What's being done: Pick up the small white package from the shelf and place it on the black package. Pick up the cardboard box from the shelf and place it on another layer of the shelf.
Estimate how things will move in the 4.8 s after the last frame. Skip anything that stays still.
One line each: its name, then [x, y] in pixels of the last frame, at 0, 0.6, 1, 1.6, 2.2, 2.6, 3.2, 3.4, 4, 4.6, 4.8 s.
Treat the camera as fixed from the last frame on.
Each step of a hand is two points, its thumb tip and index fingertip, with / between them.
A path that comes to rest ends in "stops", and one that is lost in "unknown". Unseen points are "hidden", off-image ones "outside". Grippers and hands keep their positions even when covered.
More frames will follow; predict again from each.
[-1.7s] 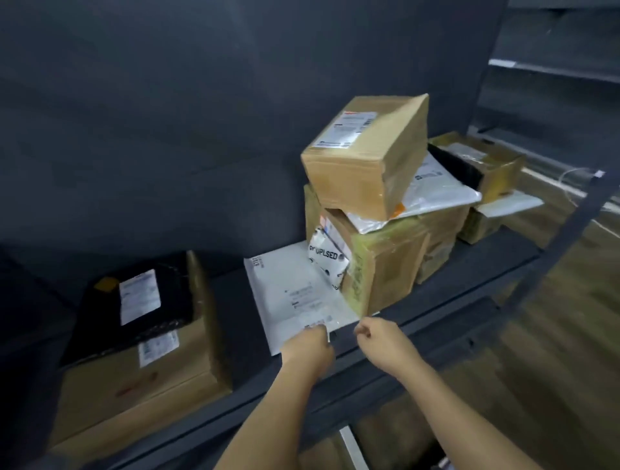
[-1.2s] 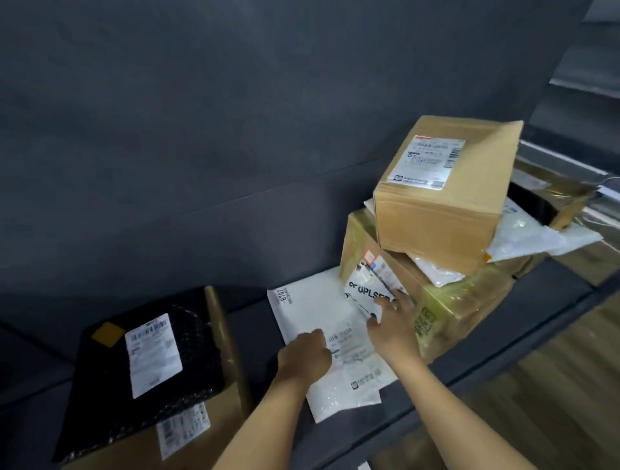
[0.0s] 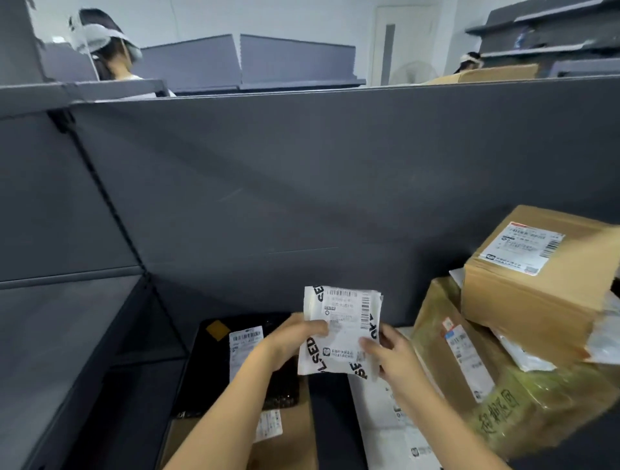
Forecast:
small white package with black lettering: [340, 330] [313, 340] [254, 361] [225, 343] [225, 330] [223, 339] stops
small brown cardboard box with white label: [542, 279] [542, 279] [542, 279] [542, 279] [542, 279] [542, 279] [542, 279] [542, 279] [534, 278] [417, 280] [387, 293]
left hand: [329, 333]/[339, 323] [304, 354]/[305, 343] [243, 373]/[242, 362] [219, 375]/[222, 342] [222, 348]/[230, 318] [333, 372]/[347, 356] [376, 418]/[356, 417] [425, 321]/[420, 325] [487, 259]/[470, 274] [377, 267]/[372, 274] [363, 279]/[359, 271]
right hand: [358, 342]/[357, 327] [333, 345]/[325, 336] [279, 367]/[272, 350] [241, 364]/[234, 341] [324, 384]/[342, 359] [381, 458]/[411, 415] [416, 434]/[419, 400] [510, 335]/[530, 323] [581, 293]/[594, 286] [480, 327]/[435, 305] [448, 333]/[399, 317]

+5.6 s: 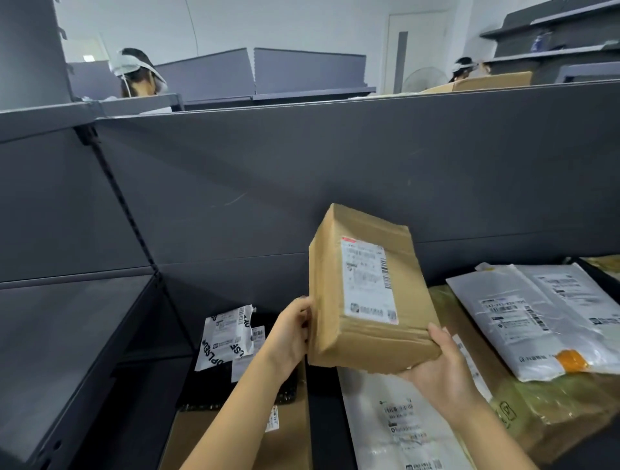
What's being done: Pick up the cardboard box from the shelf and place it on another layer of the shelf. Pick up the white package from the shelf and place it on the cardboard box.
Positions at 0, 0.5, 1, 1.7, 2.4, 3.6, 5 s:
small brown cardboard box with white label: [369, 291] [356, 300] [238, 334] [209, 363] [215, 365] stops
white mailer with orange tape: [515, 323] [515, 323] [515, 323] [515, 323] [515, 323] [469, 292] [348, 283]
left hand: [321, 303]/[328, 308] [328, 311]/[325, 299] [210, 338]/[227, 336] [194, 366]/[208, 372] [277, 294]/[253, 267] [442, 321]/[439, 323] [321, 308]/[326, 294]
right hand: [423, 327]/[388, 313] [410, 331]/[383, 314] [282, 332]/[270, 336] [243, 368]/[250, 356] [325, 316]/[340, 308] [470, 338]/[476, 324] [376, 328]/[372, 313]

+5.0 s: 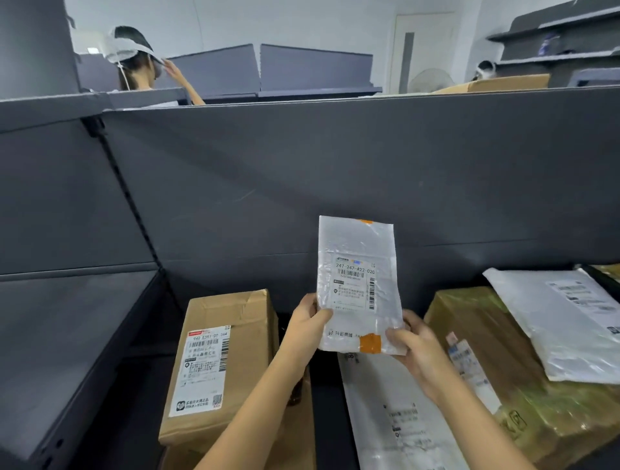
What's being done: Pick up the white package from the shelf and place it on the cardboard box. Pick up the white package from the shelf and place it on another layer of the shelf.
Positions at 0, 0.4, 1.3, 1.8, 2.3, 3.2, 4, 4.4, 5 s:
white mailer with orange tape: [358, 286] [267, 306] [235, 331] stops
white padded bubble mailer: [567, 320] [567, 320] [567, 320] [567, 320] [567, 320] [608, 330] [462, 268] [426, 280] [405, 292]
left hand: [330, 310]/[335, 296] [238, 322]/[231, 310] [203, 340]/[192, 325] [329, 298]/[317, 274] [439, 322]/[431, 296] [423, 343]/[418, 321] [409, 304]/[414, 278] [372, 305]/[384, 284] [368, 287]/[356, 273]
right hand: [385, 333]/[382, 317] [292, 320]/[293, 309] [260, 334]/[276, 315] [363, 315]/[376, 302] [516, 355]/[529, 344] [576, 358]/[587, 369] [517, 348]/[500, 324] [465, 329]/[457, 306] [449, 318]/[446, 311]

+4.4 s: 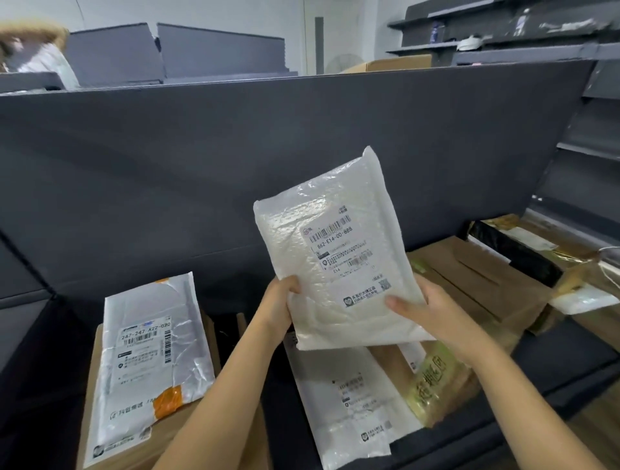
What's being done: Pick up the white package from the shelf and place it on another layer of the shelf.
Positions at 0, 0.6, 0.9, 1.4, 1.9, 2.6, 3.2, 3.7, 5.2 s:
white padded bubble mailer: [339, 257] [326, 273] [317, 265] [312, 286] [307, 335] [300, 361] [301, 357] [302, 348] [294, 362]
cardboard box with yellow tape and handwriting: [436, 368] [436, 368] [436, 368] [436, 368] [436, 368] [436, 368] [436, 368] [436, 368] [420, 331]
left hand: [301, 289]/[312, 267] [294, 273]/[282, 261] [293, 282]/[285, 263] [294, 295]/[265, 291] [302, 339]/[270, 340] [304, 378]/[269, 373] [338, 436]/[331, 444] [329, 415]/[320, 401] [328, 429]/[326, 422]
right hand: [383, 296]/[375, 276] [373, 288]/[370, 282] [366, 282]/[362, 274] [358, 291]/[352, 286] [343, 330]/[339, 330] [334, 358]/[330, 354] [339, 366]/[343, 347] [345, 367]/[340, 334] [423, 344]/[450, 317]

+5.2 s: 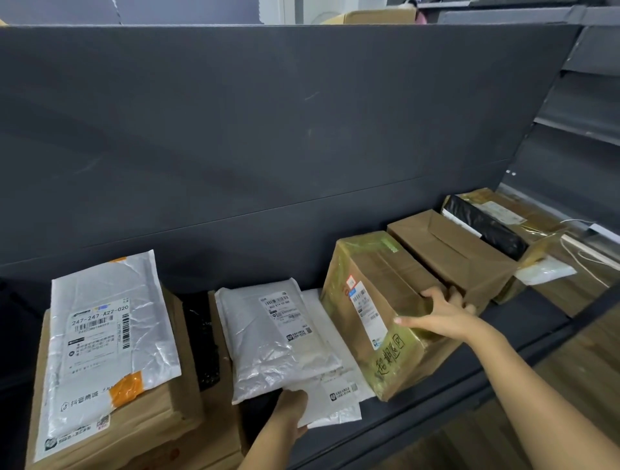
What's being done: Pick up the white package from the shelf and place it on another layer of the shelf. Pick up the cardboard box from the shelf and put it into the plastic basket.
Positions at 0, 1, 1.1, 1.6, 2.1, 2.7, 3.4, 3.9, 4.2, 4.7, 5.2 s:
cardboard box with yellow tape and handwriting: [390, 310] [384, 291] [381, 288] [374, 272] [389, 259] [488, 338] outside outside outside outside hidden
left hand: [301, 401]/[300, 394] [332, 349]/[337, 355] [338, 332]/[336, 339] [316, 301]/[307, 274] [311, 308]/[311, 262] [391, 399]/[400, 334] outside outside outside outside outside/[469, 434]
right hand: [394, 319]/[421, 291] [425, 306]/[438, 291] [429, 301]/[436, 294] [437, 317]/[407, 300] [439, 330]/[411, 310] outside/[551, 421] outside outside outside outside outside

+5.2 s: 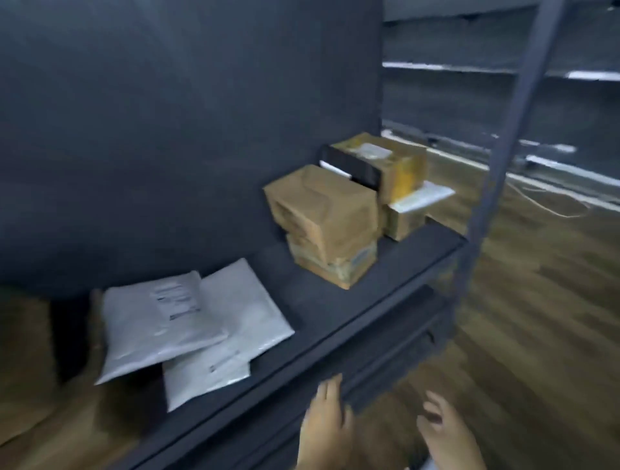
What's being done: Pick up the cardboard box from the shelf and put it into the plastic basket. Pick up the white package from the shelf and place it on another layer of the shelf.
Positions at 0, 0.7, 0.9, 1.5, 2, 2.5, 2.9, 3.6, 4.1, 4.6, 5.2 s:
large flat white envelope: [240, 318] [240, 318] [240, 318] [250, 280] [257, 194] [205, 166] [179, 172] [177, 281] [181, 317] stops
left hand: [343, 395]/[337, 361] [196, 389]/[200, 361] [201, 393]/[207, 362] [219, 344]/[221, 324] [206, 273]/[212, 277] [135, 256]/[137, 241] [100, 263]/[102, 246] [135, 348]/[130, 348] [177, 360]/[134, 351] [168, 372]/[161, 331] [172, 370]/[156, 338]
right hand: [406, 418]/[419, 390] [246, 344]/[258, 338] [247, 340]/[258, 336] [252, 288]/[257, 283] [274, 217]/[281, 205] [244, 232]/[249, 213] [232, 234]/[230, 219] [228, 287]/[228, 274] [225, 326]/[229, 317] [239, 362]/[227, 349] [219, 391]/[221, 367]

